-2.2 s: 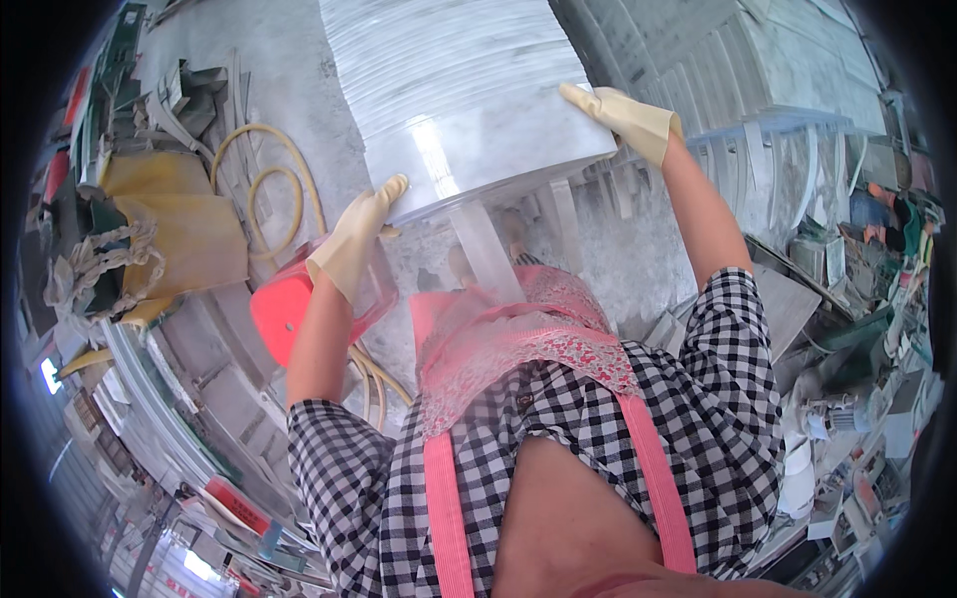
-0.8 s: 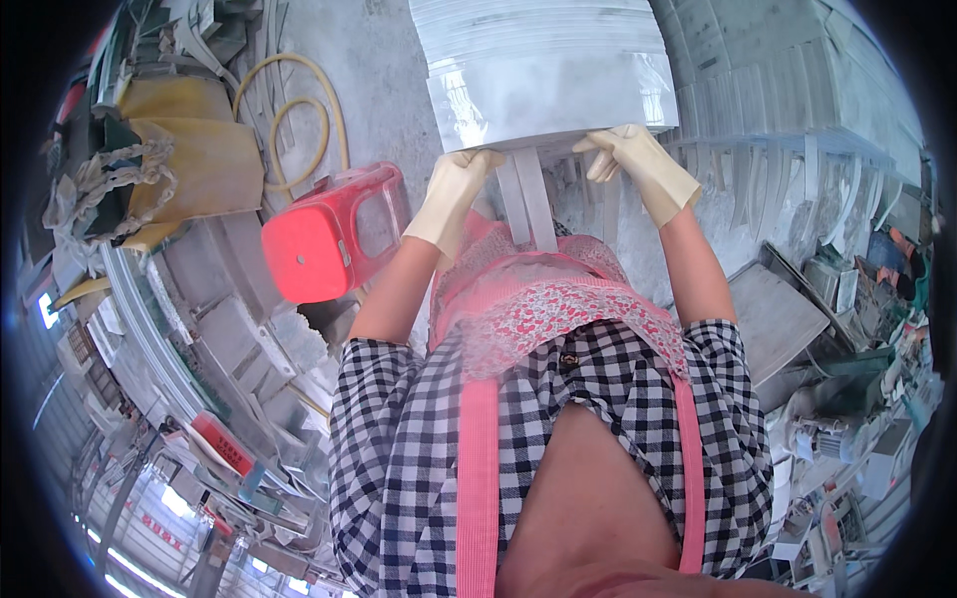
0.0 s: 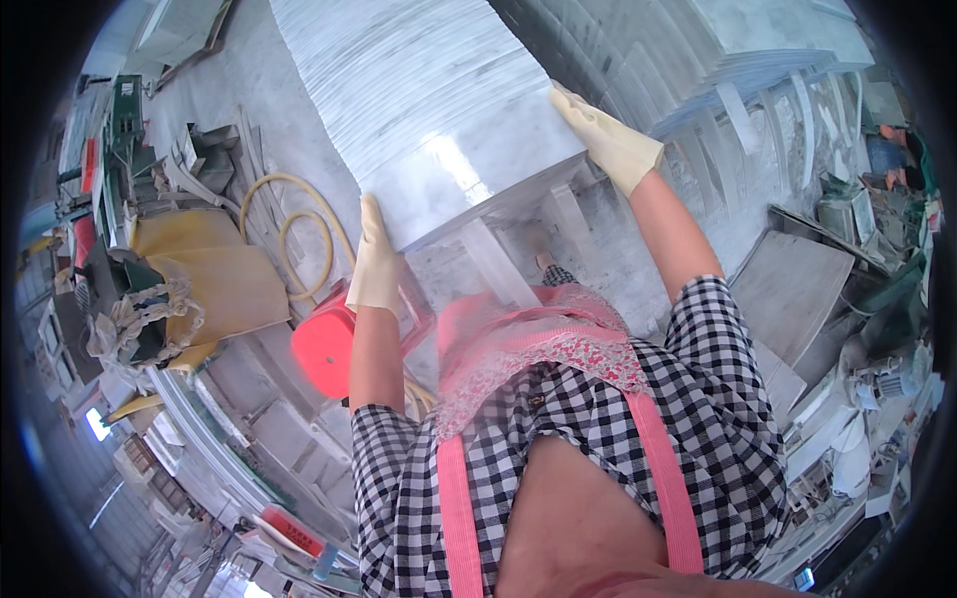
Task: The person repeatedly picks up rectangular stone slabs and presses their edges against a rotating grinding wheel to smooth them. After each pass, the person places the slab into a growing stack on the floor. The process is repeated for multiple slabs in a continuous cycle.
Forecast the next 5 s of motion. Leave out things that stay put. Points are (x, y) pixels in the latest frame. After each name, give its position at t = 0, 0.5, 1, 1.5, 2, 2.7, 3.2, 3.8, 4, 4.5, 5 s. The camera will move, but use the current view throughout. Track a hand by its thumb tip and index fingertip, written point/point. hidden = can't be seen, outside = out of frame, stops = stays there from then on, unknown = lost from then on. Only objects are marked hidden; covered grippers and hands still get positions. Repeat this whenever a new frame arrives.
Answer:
rectangular white marble slab: (478, 169) (477, 162) (613, 80) stops
left hand: (373, 198)/(391, 183) (376, 190)/(388, 182) (388, 225)/(406, 213) (400, 308)/(412, 293) (383, 268)/(392, 253) (444, 39)/(452, 41) outside outside outside outside (227, 29)/(243, 34)
right hand: (560, 101)/(547, 86) (548, 93)/(550, 80) (662, 180)/(659, 166) (610, 142)/(612, 122) (654, 49)/(668, 40) (668, 2)/(677, 2) unknown

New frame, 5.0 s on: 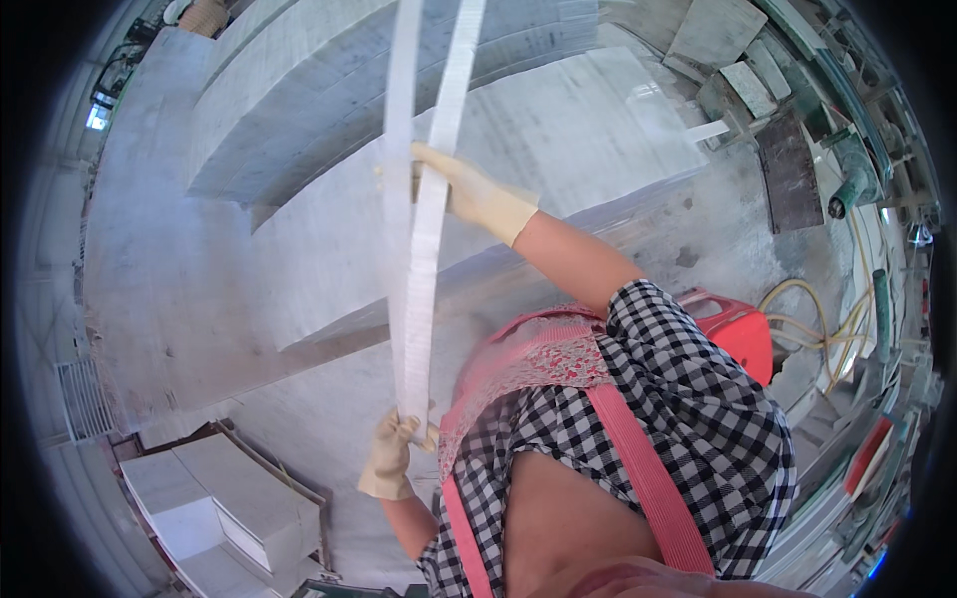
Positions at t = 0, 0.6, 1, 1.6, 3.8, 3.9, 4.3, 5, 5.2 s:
bright white long strip: (432, 202) (295, 332) (330, 324) (312, 316) (625, 248) (629, 246) (630, 261) (587, 295) (490, 298)
dull off-white long strip: (398, 172) (309, 296) (347, 300) (453, 223) stops
left hand: (410, 418)/(423, 405) (255, 404)/(260, 393) (230, 377)/(228, 366) (233, 372)/(225, 367) (341, 393)/(334, 375) (345, 393)/(337, 376) (375, 410)/(361, 396) (365, 444)/(359, 431) (337, 426)/(332, 411)
right hand: (414, 150)/(391, 158) (319, 266)/(327, 235) (389, 265)/(391, 261) (343, 308)/(334, 282) (597, 289)/(600, 288) (601, 290)/(604, 289) (608, 311)/(609, 307) (585, 330)/(585, 327) (519, 320)/(516, 313)

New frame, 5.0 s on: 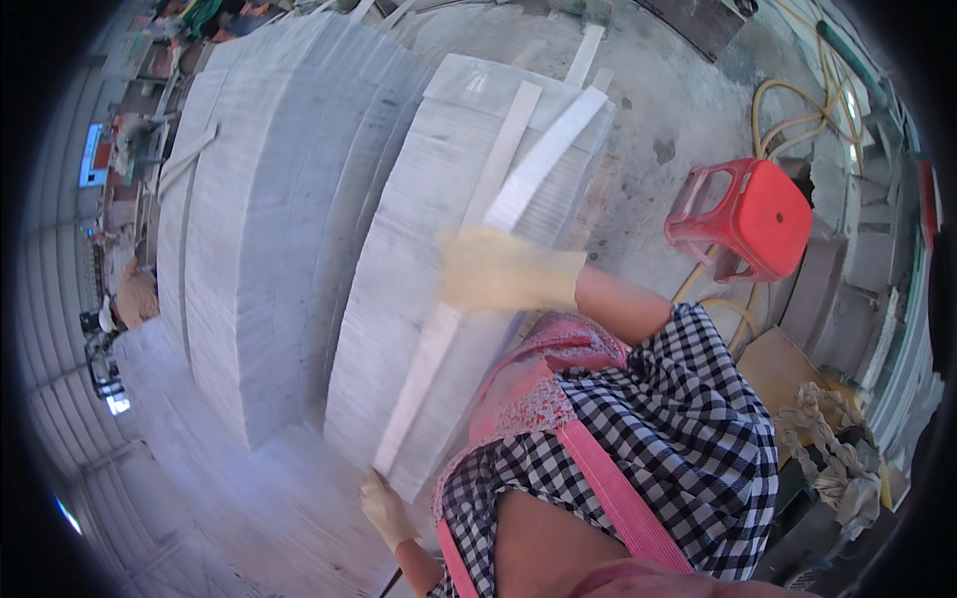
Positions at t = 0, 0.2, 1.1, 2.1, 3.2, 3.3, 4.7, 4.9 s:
bright white long strip: (473, 257) (390, 308) (416, 331) (421, 434) (398, 427) (403, 444) (367, 361) (367, 361)
dull off-white long strip: (465, 232) (465, 232) (460, 362) (483, 426) (525, 286) stops
left hand: (381, 484)/(374, 474) (363, 477)/(355, 467) (398, 484)/(384, 477) (453, 486)/(432, 480) (391, 486)/(391, 483) (399, 495)/(398, 493) (435, 484)/(412, 479) (432, 484)/(410, 479)
right hand: (464, 296)/(466, 293) (399, 320)/(392, 316) (462, 365)/(440, 352) (503, 394)/(480, 382) (472, 403)/(451, 397) (477, 421)/(457, 416) (478, 354)/(453, 339) (467, 358)/(441, 345)

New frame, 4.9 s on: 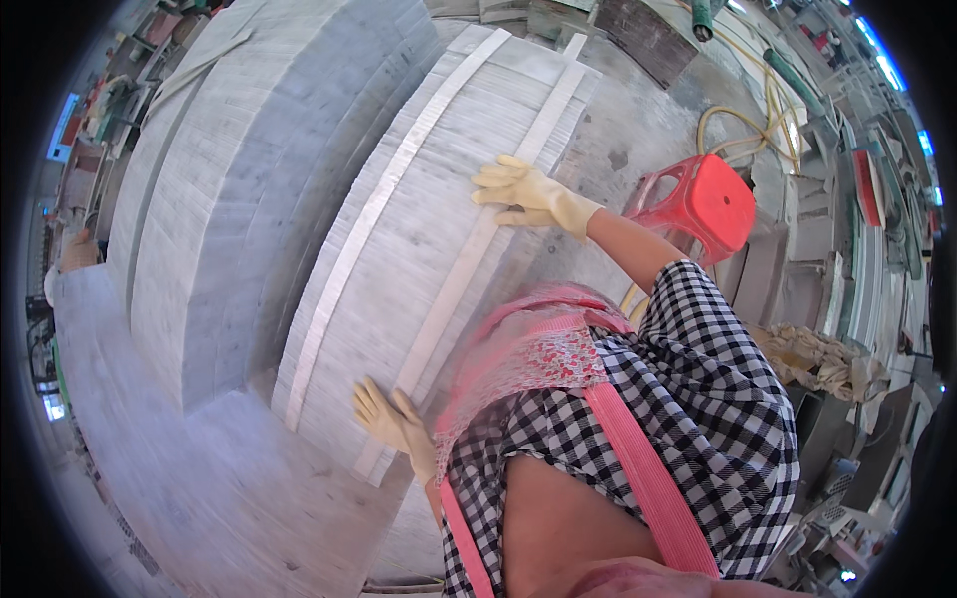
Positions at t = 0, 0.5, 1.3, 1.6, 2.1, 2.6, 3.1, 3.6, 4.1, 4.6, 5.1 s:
rectangular white marble slab: (529, 61) (529, 61) (529, 61) (529, 61) (529, 61) (529, 61) (529, 61) (529, 61) (675, 56) (669, 43) (674, 48)
left hand: (395, 388)/(366, 379) (408, 381)/(387, 369) (755, 64)/(754, 59) (756, 52)/(754, 48) (756, 55)/(756, 52) (748, 67)/(742, 67) (702, 38)/(693, 39) (725, 36)/(717, 37) (724, 46)/(720, 40) (719, 35)/(719, 28) (729, 39)/(725, 35)
right hand: (500, 219)/(478, 198) (614, 250)/(611, 240) (777, 155)/(770, 161) (783, 162)/(781, 173) (787, 139)/(782, 143) (788, 134)/(782, 138) (766, 70)/(760, 73) (738, 17)/(726, 8) (714, 19)/(700, 12) (713, 12)/(698, 3) (712, 15)/(702, 11)

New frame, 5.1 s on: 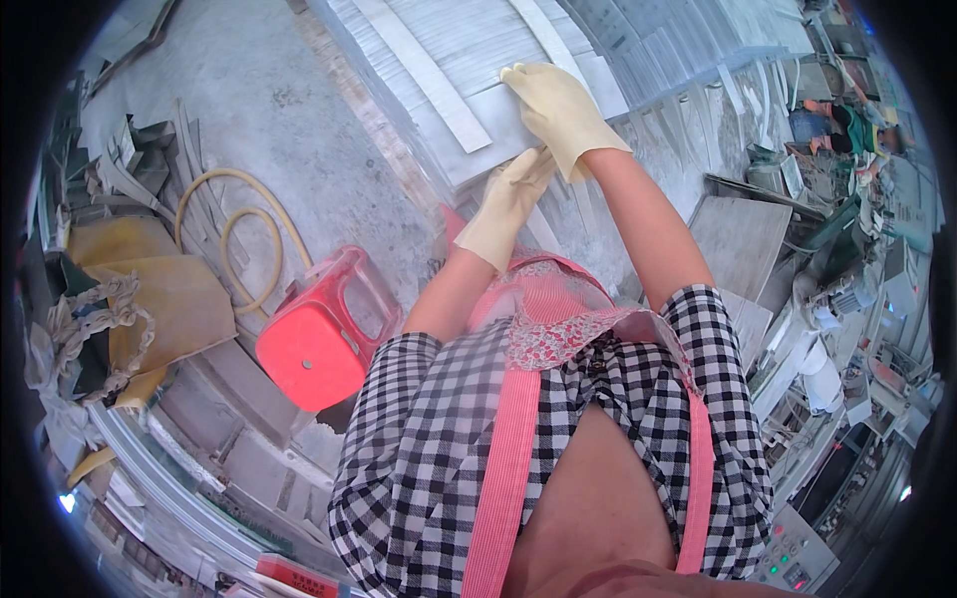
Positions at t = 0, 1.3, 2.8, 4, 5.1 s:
rectangular white marble slab: (526, 120) (553, 132) (581, 198) (233, 38) outside
left hand: (529, 152)/(544, 142) (480, 120)/(496, 112) (455, 221)/(459, 215) (223, 94)/(228, 99) outside
right hand: (532, 97)/(518, 82) (596, 178)/(587, 172) (628, 203)/(613, 141) (363, 100)/(354, 105) (567, 61)/(583, 58)

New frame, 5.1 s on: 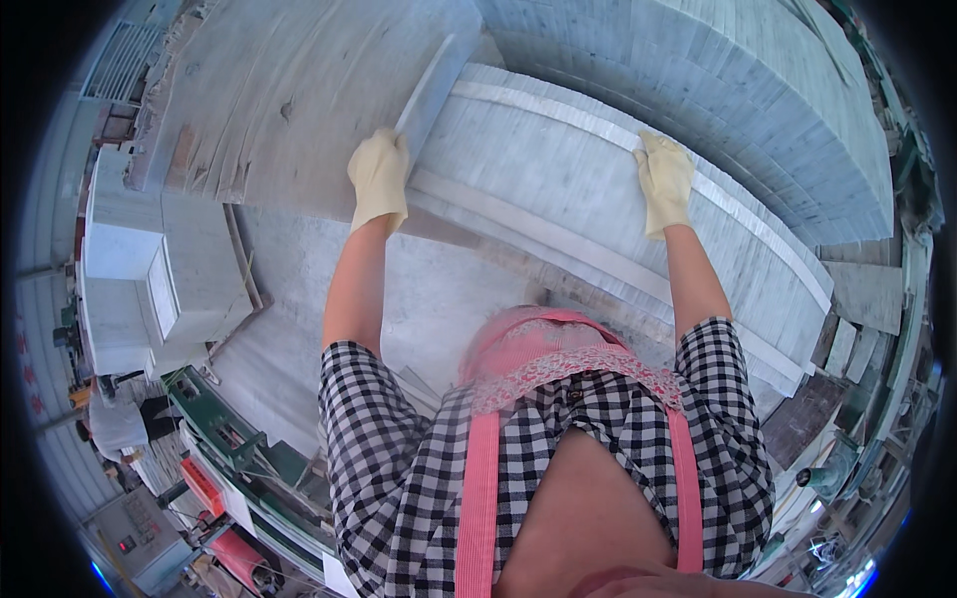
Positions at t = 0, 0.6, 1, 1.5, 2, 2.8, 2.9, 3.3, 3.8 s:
rectangular white marble slab: (431, 99) (466, 65) (466, 76) (269, 200) stops
left hand: (399, 137)/(391, 143) (430, 101)/(421, 105) (426, 117)/(421, 115) (393, 122)/(406, 96) (387, 199)/(390, 194) (512, 191)/(527, 168) (517, 183)/(534, 157) (543, 81)/(551, 64) (473, 70)/(475, 52)
right hand: (639, 151)/(645, 138) (656, 172)/(654, 154) (654, 178)/(650, 159) (664, 185)/(658, 159) (654, 213)/(660, 193) (601, 200)/(594, 198) (604, 203)/(596, 201) (715, 309)/(703, 301) (710, 373)/(701, 366)

